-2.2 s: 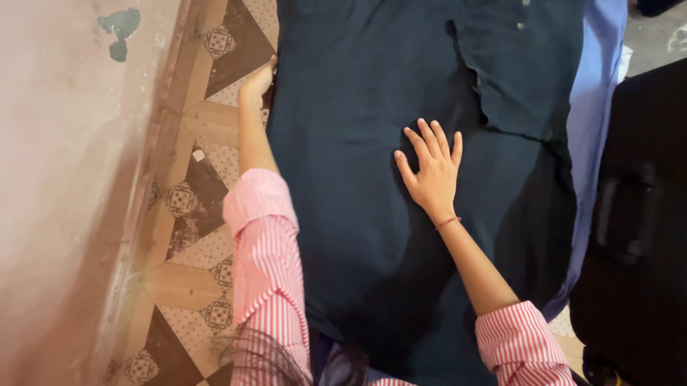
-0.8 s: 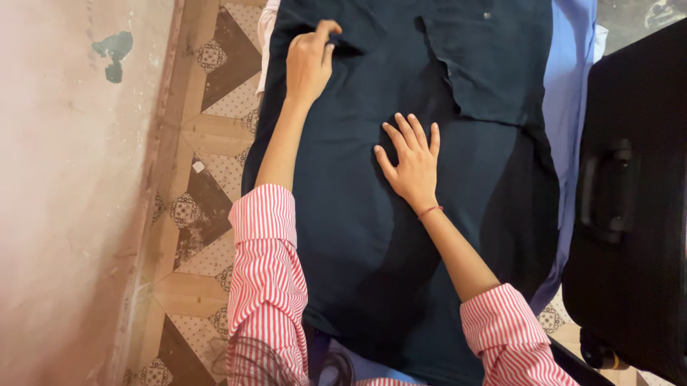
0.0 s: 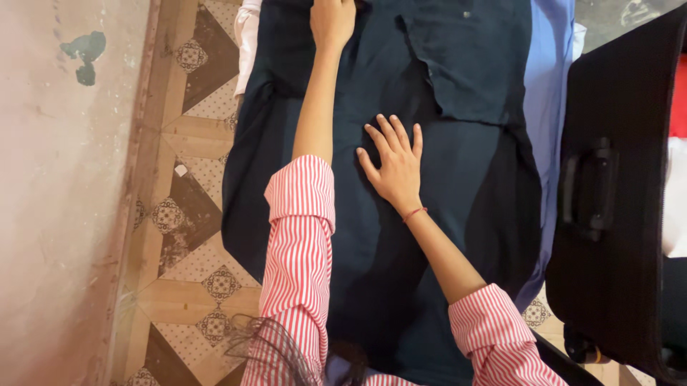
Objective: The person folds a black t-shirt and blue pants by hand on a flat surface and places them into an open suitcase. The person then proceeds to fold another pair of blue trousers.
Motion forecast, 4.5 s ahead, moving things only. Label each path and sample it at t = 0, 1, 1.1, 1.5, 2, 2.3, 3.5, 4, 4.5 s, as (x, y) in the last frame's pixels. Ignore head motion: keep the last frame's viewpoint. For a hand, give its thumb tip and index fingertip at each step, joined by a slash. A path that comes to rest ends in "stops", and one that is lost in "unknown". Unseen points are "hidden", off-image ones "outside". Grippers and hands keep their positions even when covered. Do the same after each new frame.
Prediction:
black t-shirt: (384, 155) (385, 153) (384, 153) (380, 142) (380, 142) (380, 142) (374, 145) (379, 139) (367, 187)
left hand: outside/(350, 0) (377, 25)/outside (382, 31)/outside (351, 144)/(347, 111) (340, 222)/(321, 178) (340, 218)/(320, 178) (280, 259)/(249, 228) (272, 264)/(265, 248) (164, 327)/(163, 321)
right hand: (361, 150)/(370, 126) (358, 148)/(367, 123) (358, 147)/(367, 122) (354, 142)/(363, 117) (352, 137)/(360, 112) (358, 188)/(364, 157) (502, 313)/(506, 312) (494, 324)/(488, 317) (532, 357)/(537, 339)

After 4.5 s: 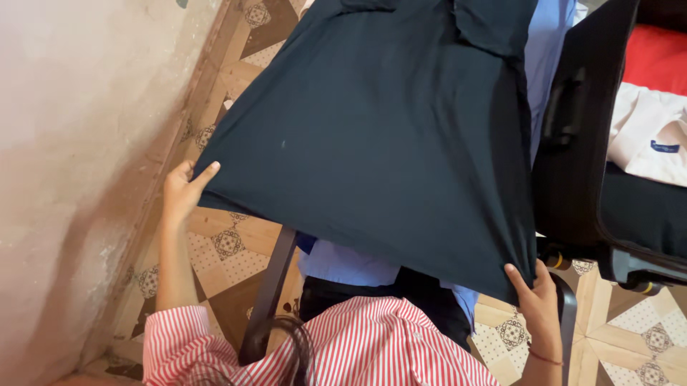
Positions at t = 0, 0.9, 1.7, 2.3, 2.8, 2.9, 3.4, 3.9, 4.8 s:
black t-shirt: (397, 102) (397, 89) (415, 91) (417, 102) (413, 95) (414, 97) (414, 103) (412, 110) (409, 107)
left hand: (215, 166)/(213, 168) (234, 176)/(229, 176) (256, 239)/(251, 249) (348, 226)/(349, 219) (342, 232)/(344, 224) (341, 233)/(344, 226) (312, 173)/(290, 170) (309, 185)/(297, 179) (285, 220)/(282, 188)
right hand: (505, 265)/(511, 259) (387, 1)/outside outside (403, 3)/outside (381, 95)/(395, 75) (375, 124)/(386, 106) (364, 192)/(370, 188) (362, 202)/(363, 196) (343, 232)/(358, 217)

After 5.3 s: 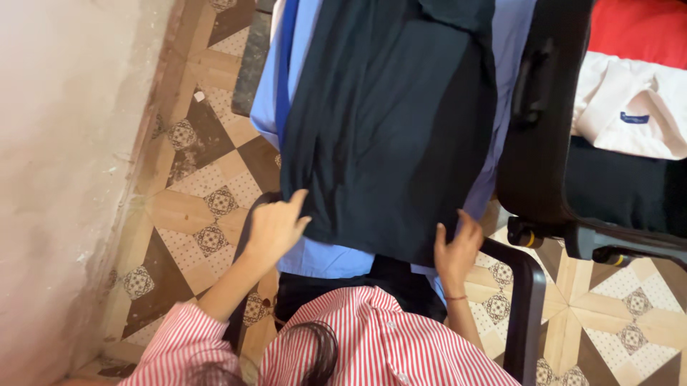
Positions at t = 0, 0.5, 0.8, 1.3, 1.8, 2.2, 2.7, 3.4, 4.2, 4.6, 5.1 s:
black t-shirt: (397, 91) (403, 85) (399, 75) (383, 76) (370, 75) (368, 75) (362, 70) (365, 84) (372, 94) (394, 120) (402, 129)
left hand: (307, 220)/(302, 190) (432, 232)/(424, 217) (407, 207)/(399, 207) (400, 229)/(400, 221) (341, 227)/(337, 220) (340, 223)/(335, 216) (344, 218)/(334, 204) (313, 143)/(274, 134) (315, 187)/(305, 185) (339, 222)/(320, 197) (351, 246)/(338, 251)
right hand: (438, 224)/(458, 213) (435, 239)/(439, 239) (458, 134)/(455, 135) outside/(478, 2) outside outside (420, 4)/outside (381, 185)/(395, 175) (390, 203)/(393, 187) (454, 223)/(460, 212) (456, 247)/(460, 242)

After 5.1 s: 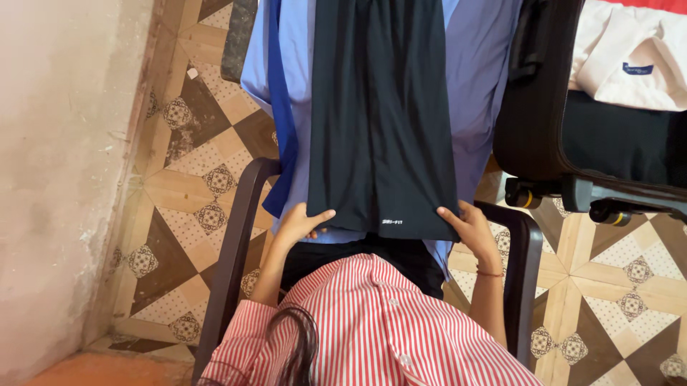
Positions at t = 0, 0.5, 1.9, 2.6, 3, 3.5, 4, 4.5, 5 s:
black t-shirt: (381, 91) (380, 86) (373, 67) (375, 86) (375, 86) (374, 75) (373, 71) (373, 66) (370, 61)
left hand: (335, 212)/(323, 218) (363, 212)/(350, 207) (361, 218)/(354, 217) (304, 199)/(305, 164) (321, 210)/(335, 195) (319, 105)/(324, 116) (317, 93)/(324, 93) (322, 77)/(315, 69) (308, 151)/(317, 137)
right hand: (439, 209)/(444, 206) (378, 201)/(391, 198) (366, 215)/(359, 193) (435, 210)/(455, 169) (431, 203)/(411, 187) (425, 125)/(430, 140) (440, 106)/(439, 108) (434, 91)/(443, 92) (424, 160)/(437, 145)

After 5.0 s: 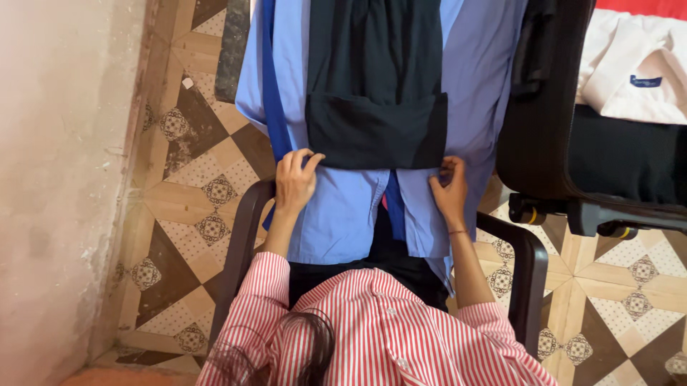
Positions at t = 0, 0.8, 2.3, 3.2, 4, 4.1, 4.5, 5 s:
black t-shirt: (376, 81) (384, 35) (378, 70) (381, 123) (378, 141) (377, 147) (378, 141) (382, 140)
left hand: (313, 170)/(322, 156) (308, 16)/(314, 34) (320, 118)/(308, 111) (330, 108)/(320, 109) (308, 43)/(307, 53) (310, 38)/(308, 48) (313, 13)/(309, 18) (328, 4)/(309, 10)
right hand: (432, 174)/(446, 158) (482, 26)/(485, 16) (440, 128)/(452, 118) (436, 137)/(443, 138) (459, 66)/(461, 69) (450, 57)/(456, 57) (459, 6)/(466, 17) outside/(464, 7)

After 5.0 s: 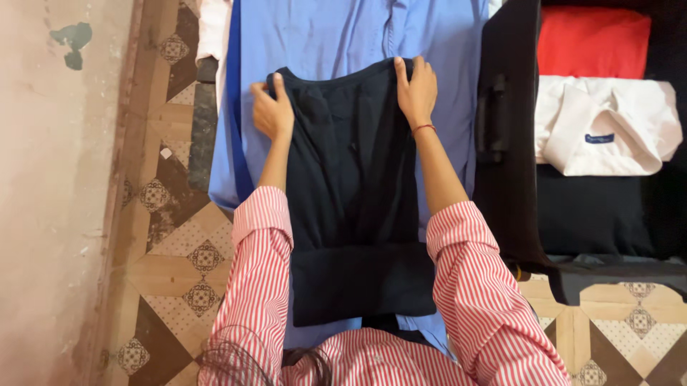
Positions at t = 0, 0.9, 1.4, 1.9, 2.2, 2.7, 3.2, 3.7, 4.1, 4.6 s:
black t-shirt: (354, 193) (349, 189) (353, 198) (352, 181) (348, 153) (344, 150) (343, 157) (345, 170) (348, 206) (350, 172)
left hand: (282, 75)/(266, 82) (303, 252)/(293, 249) (324, 323)/(317, 307) (300, 272)/(299, 267) (276, 186)/(265, 171) (292, 215)/(285, 213) (284, 227)/(277, 219) (294, 266)/(298, 243) (290, 291)/(292, 275) (292, 148)/(284, 147)
right hand: (397, 60)/(411, 64) (417, 238)/(426, 231) (415, 318)/(433, 289) (433, 254)/(437, 241) (449, 179)/(451, 169) (404, 206)/(419, 200) (409, 222)/(418, 221) (411, 243)/(417, 244) (403, 289)/(411, 271) (415, 150)/(423, 145)

